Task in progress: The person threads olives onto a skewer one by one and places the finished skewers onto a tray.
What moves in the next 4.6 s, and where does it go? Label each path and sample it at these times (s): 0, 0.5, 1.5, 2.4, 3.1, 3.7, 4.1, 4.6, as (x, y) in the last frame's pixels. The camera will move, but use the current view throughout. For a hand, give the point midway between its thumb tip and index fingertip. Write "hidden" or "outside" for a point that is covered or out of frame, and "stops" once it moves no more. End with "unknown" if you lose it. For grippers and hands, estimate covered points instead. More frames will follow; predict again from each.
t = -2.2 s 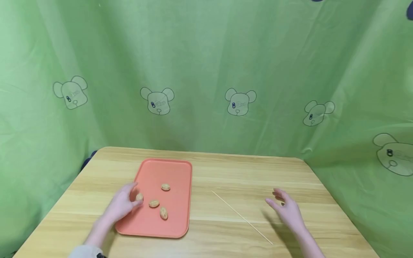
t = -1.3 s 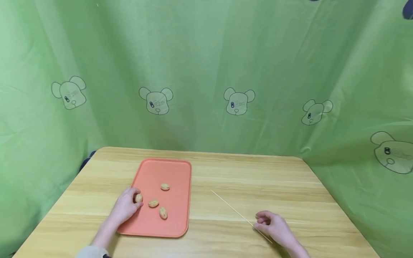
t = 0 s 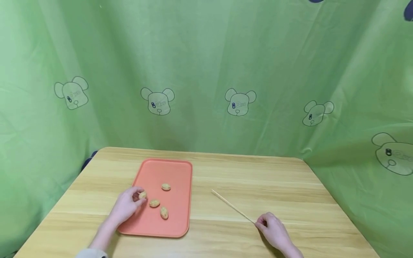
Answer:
thin wooden skewer: (241, 213) (243, 208) (227, 211) (221, 208) (218, 211) (217, 210) stops
yellowish-brown olive: (143, 195) (149, 193) (163, 195) (174, 197) (175, 199) (177, 200) stops
left hand: (156, 193) (163, 191) (176, 192) (185, 197) (187, 198) stops
right hand: (266, 223) (267, 218) (256, 220) (255, 215) (253, 216) (251, 216) (250, 216) (248, 215)

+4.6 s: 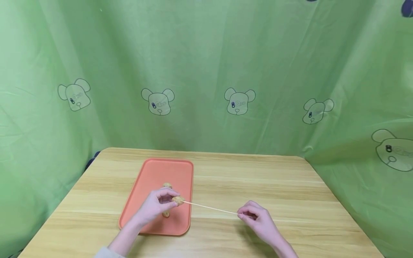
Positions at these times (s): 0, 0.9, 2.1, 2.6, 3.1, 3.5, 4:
thin wooden skewer: (214, 208) (212, 207) (213, 207) (210, 208) (208, 207) (207, 208) (204, 206)
yellowish-brown olive: (178, 200) (176, 198) (179, 200) (180, 201) (184, 202) stops

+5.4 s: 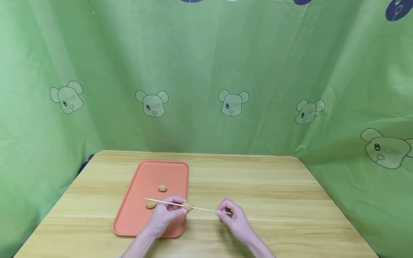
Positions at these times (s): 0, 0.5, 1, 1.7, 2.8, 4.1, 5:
thin wooden skewer: (188, 206) (186, 206) (184, 204) (182, 204) (180, 205) (196, 196) (209, 195)
yellowish-brown olive: (187, 207) (189, 208) (191, 207) (194, 208) (198, 210) (211, 203) (224, 203)
left hand: (196, 206) (198, 207) (200, 205) (203, 206) (207, 208) (187, 197) (164, 194)
right hand: (226, 210) (223, 211) (222, 210) (220, 210) (217, 210) (229, 205) (241, 204)

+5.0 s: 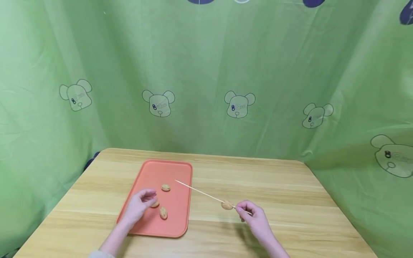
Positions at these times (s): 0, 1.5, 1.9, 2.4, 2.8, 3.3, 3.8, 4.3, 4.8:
thin wooden skewer: (213, 197) (214, 200) (214, 204) (212, 211) stops
yellowish-brown olive: (227, 206) (227, 207) (227, 211) (226, 216) (228, 215) stops
yellowish-brown olive: (156, 204) (155, 200) (161, 198) (167, 199) stops
left hand: (168, 194) (168, 197) (175, 195) (180, 197) stops
right hand: (245, 207) (246, 209) (246, 212) (244, 216) (246, 215) stops

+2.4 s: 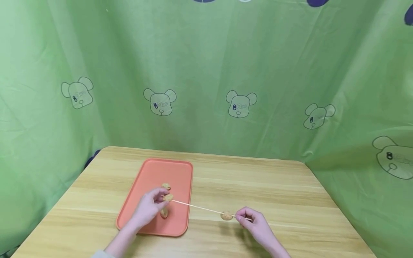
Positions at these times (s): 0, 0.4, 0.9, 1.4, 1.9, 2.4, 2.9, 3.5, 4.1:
yellowish-brown olive: (168, 198) (169, 198) (170, 198) (170, 197) (170, 197) (169, 197) (171, 200) (173, 201) (176, 202)

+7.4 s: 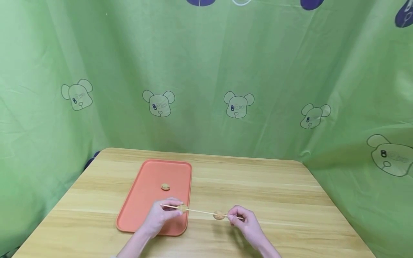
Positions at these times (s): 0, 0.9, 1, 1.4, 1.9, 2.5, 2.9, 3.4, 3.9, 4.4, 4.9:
thin wooden skewer: (202, 212) (198, 210) (198, 211) (198, 209) (195, 209) stops
yellowish-brown olive: (219, 216) (216, 214) (216, 214) (215, 213) (212, 213) (212, 214) stops
yellowish-brown olive: (183, 208) (184, 208) (185, 208) (187, 209) (189, 208) (193, 209) (195, 211) stops
left hand: (193, 207) (195, 207) (196, 207) (197, 206) (198, 206) (203, 208) (205, 208) (207, 208) stops
right hand: (238, 216) (234, 214) (234, 214) (233, 213) (232, 213) (231, 214) (230, 214) stops

